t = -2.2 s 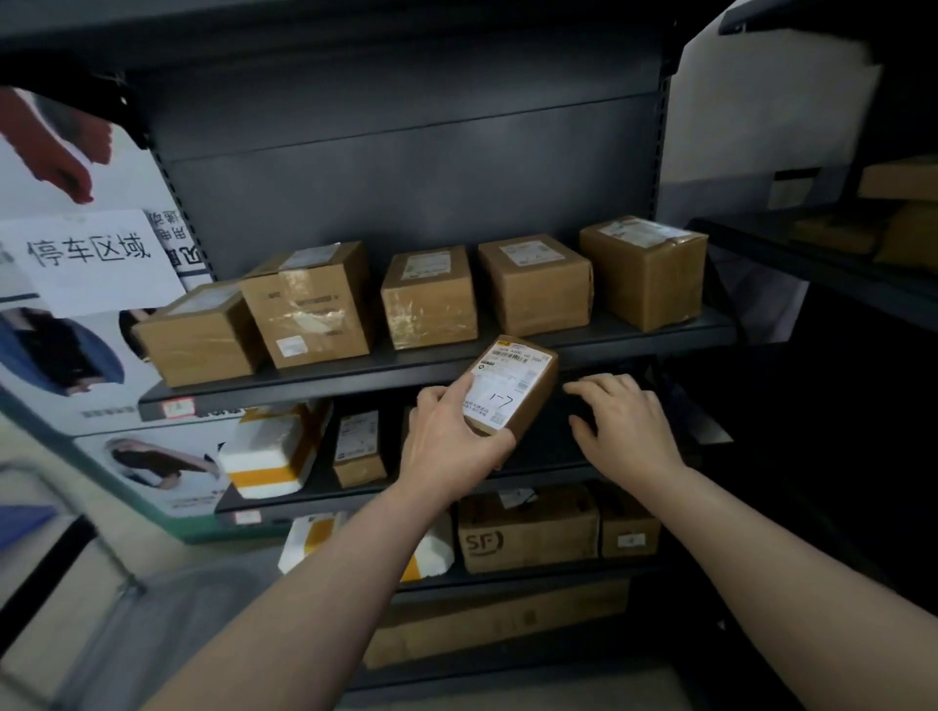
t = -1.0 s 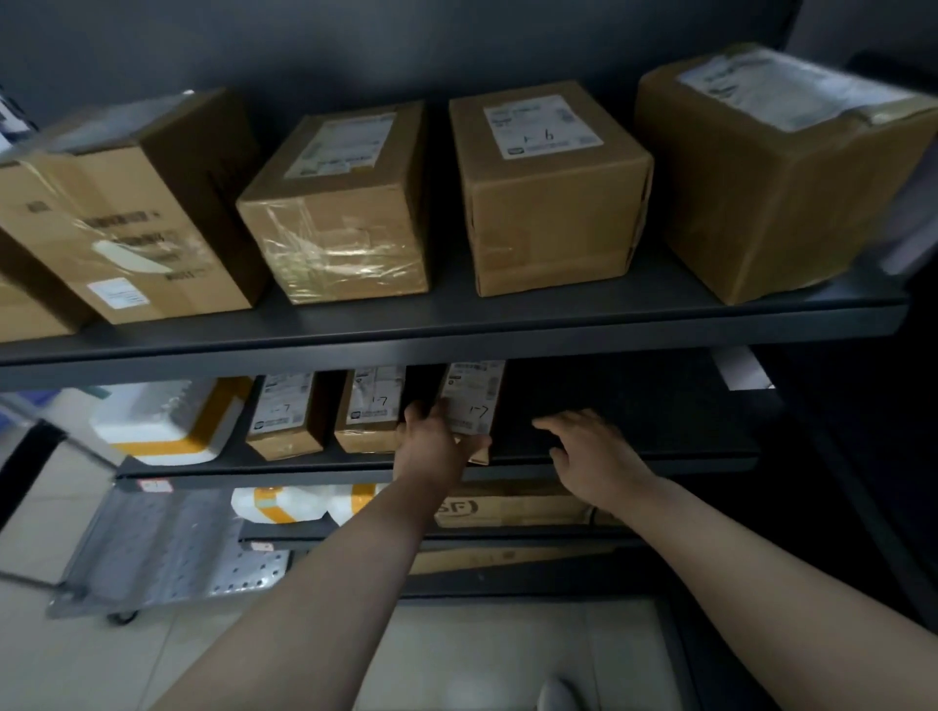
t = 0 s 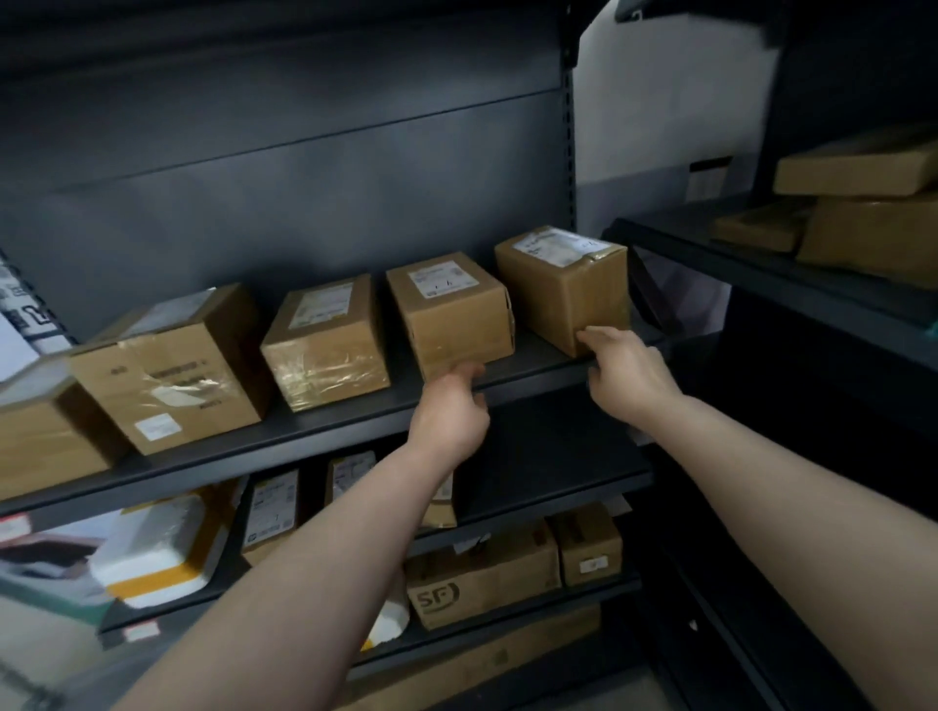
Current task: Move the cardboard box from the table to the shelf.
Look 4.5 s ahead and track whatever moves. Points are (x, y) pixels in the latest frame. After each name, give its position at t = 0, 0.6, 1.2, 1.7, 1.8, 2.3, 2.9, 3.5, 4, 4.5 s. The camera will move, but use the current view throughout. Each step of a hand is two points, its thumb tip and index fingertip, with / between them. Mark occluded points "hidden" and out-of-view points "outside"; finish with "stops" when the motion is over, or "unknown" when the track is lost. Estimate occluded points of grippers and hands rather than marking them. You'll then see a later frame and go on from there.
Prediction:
left hand: (480, 387)/(481, 361) (536, 404)/(546, 378) outside unknown
right hand: (599, 365)/(582, 325) (614, 417)/(589, 384) outside unknown

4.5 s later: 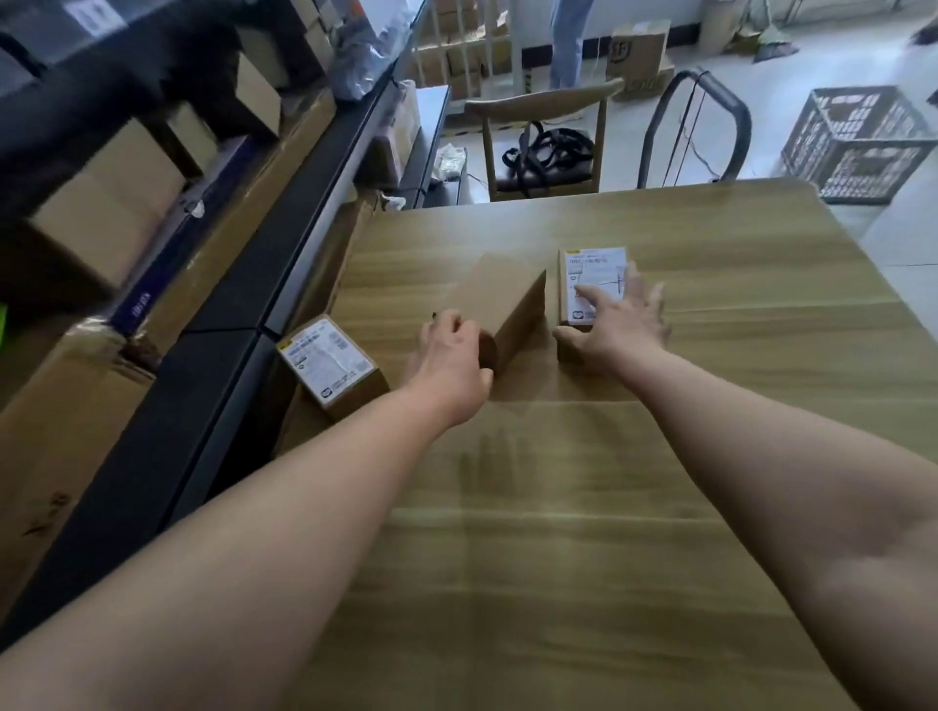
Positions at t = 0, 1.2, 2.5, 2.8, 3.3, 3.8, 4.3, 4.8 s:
narrow cardboard box labeled 1-7: (495, 309) (512, 553) (465, 681) (457, 668) (428, 677) (439, 661) (456, 663) (429, 640)
small cardboard box with large handwriting on label: (594, 298) (677, 593) outside outside outside outside outside outside
left hand: (489, 361)/(480, 324) (546, 663)/(518, 571) outside outside/(398, 689) outside outside/(351, 674) outside/(348, 650) outside/(360, 671)
right hand: (555, 330)/(579, 286) outside/(677, 639) outside outside outside outside outside outside

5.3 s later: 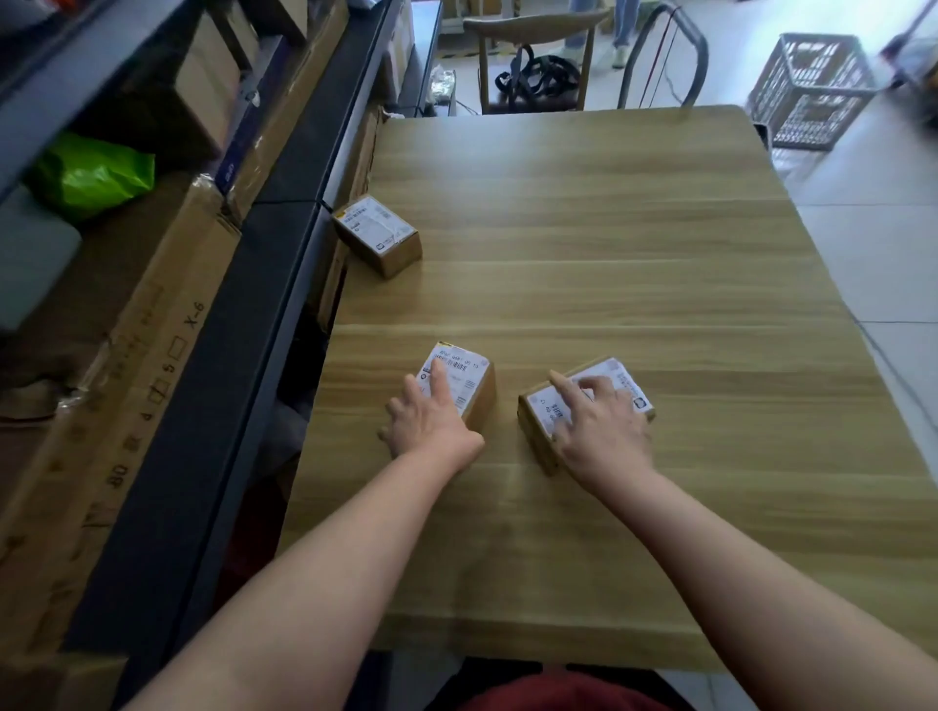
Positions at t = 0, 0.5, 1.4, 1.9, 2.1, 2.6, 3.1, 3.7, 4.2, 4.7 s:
narrow cardboard box labeled 1-7: (456, 388) (467, 388) (334, 597) outside outside hidden hidden hidden hidden hidden
small cardboard box with large handwriting on label: (583, 412) (577, 405) (471, 529) outside outside hidden hidden hidden hidden hidden
left hand: (466, 440)/(433, 362) (496, 436)/(441, 361) (439, 685)/(296, 688) outside unknown
right hand: (560, 417)/(552, 374) (532, 450)/(559, 403) (536, 623)/(475, 546) outside outside unknown

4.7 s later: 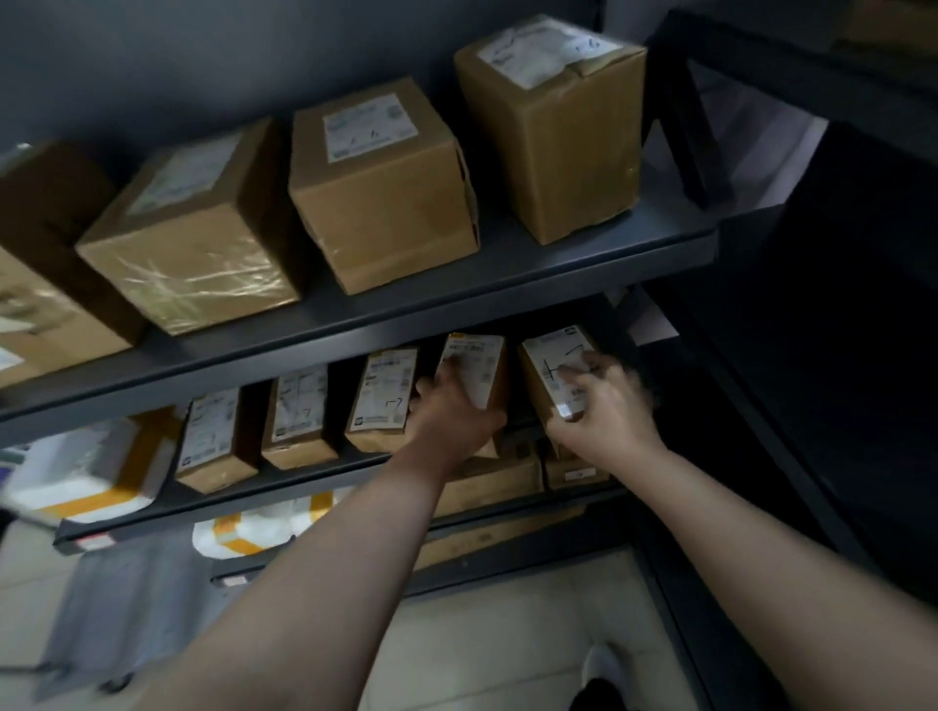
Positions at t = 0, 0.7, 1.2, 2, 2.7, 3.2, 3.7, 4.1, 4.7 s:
narrow cardboard box labeled 1-7: (473, 378) (474, 375) (499, 353) (499, 353) hidden hidden hidden hidden hidden
small cardboard box with large handwriting on label: (563, 377) (547, 353) (562, 353) (562, 353) hidden hidden hidden hidden hidden
left hand: (504, 413)/(453, 357) (509, 378)/(446, 333) (488, 472)/(473, 428) unknown
right hand: (547, 418)/(563, 364) (530, 388)/(543, 330) (524, 490)/(546, 431) unknown

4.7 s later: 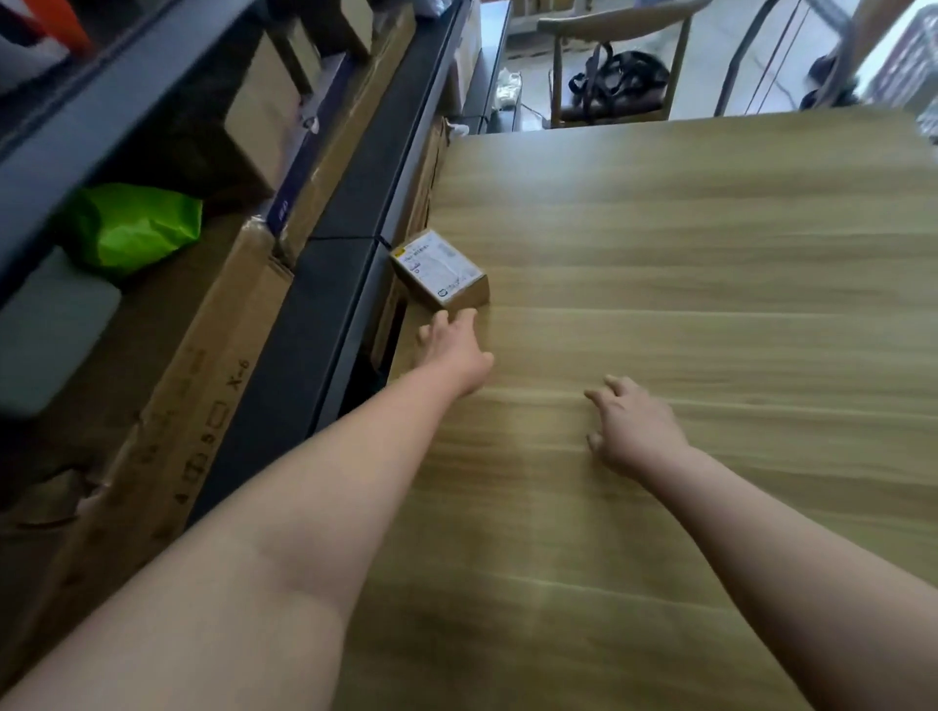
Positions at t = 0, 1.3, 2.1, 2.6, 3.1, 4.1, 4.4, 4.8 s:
small taped cardboard box with white label: (440, 274) (562, 460) (582, 552) (505, 678) outside hidden hidden hidden
left hand: (487, 352)/(468, 307) (550, 553)/(579, 490) (568, 587)/(549, 552) outside/(442, 677) outside unknown
right hand: (588, 431)/(587, 384) (641, 563)/(620, 494) (614, 597)/(626, 530) outside/(532, 634) outside unknown

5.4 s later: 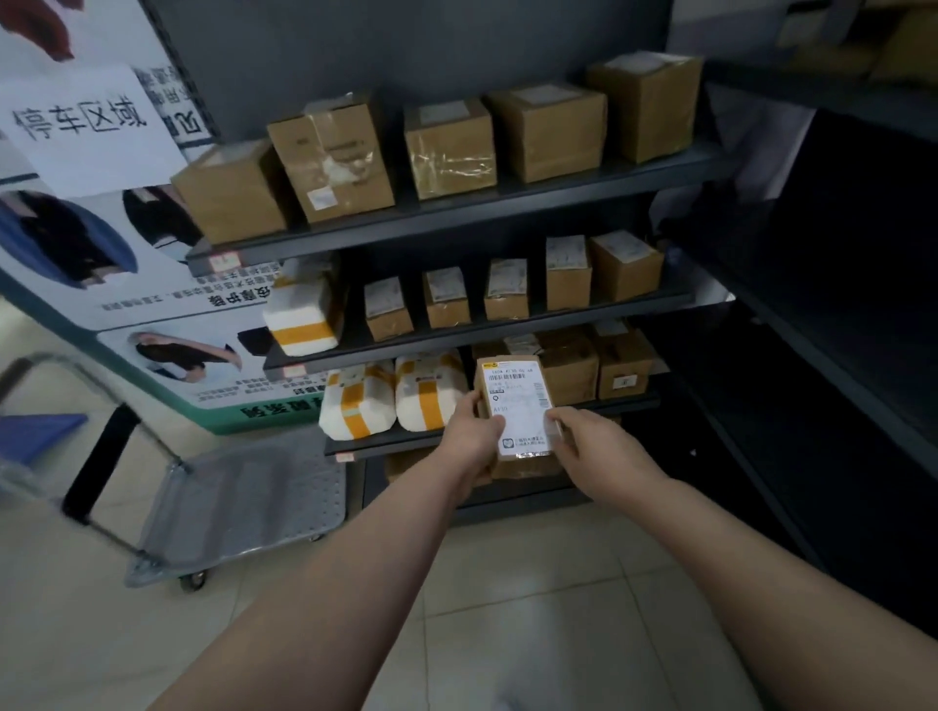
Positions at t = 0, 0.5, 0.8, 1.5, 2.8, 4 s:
small taped cardboard box with white label: (517, 413) (551, 313) (559, 269) (508, 257) (476, 245) hidden
left hand: (500, 417)/(479, 388) (534, 324)/(518, 308) (533, 279)/(518, 267) (489, 261)/(480, 263) (402, 287)/(406, 281) (198, 187)/(206, 155)
right hand: (549, 430)/(544, 410) (574, 337)/(571, 316) (595, 296)/(587, 277) (536, 281)/(526, 260) (452, 288)/(439, 272) (303, 151)/(289, 92)

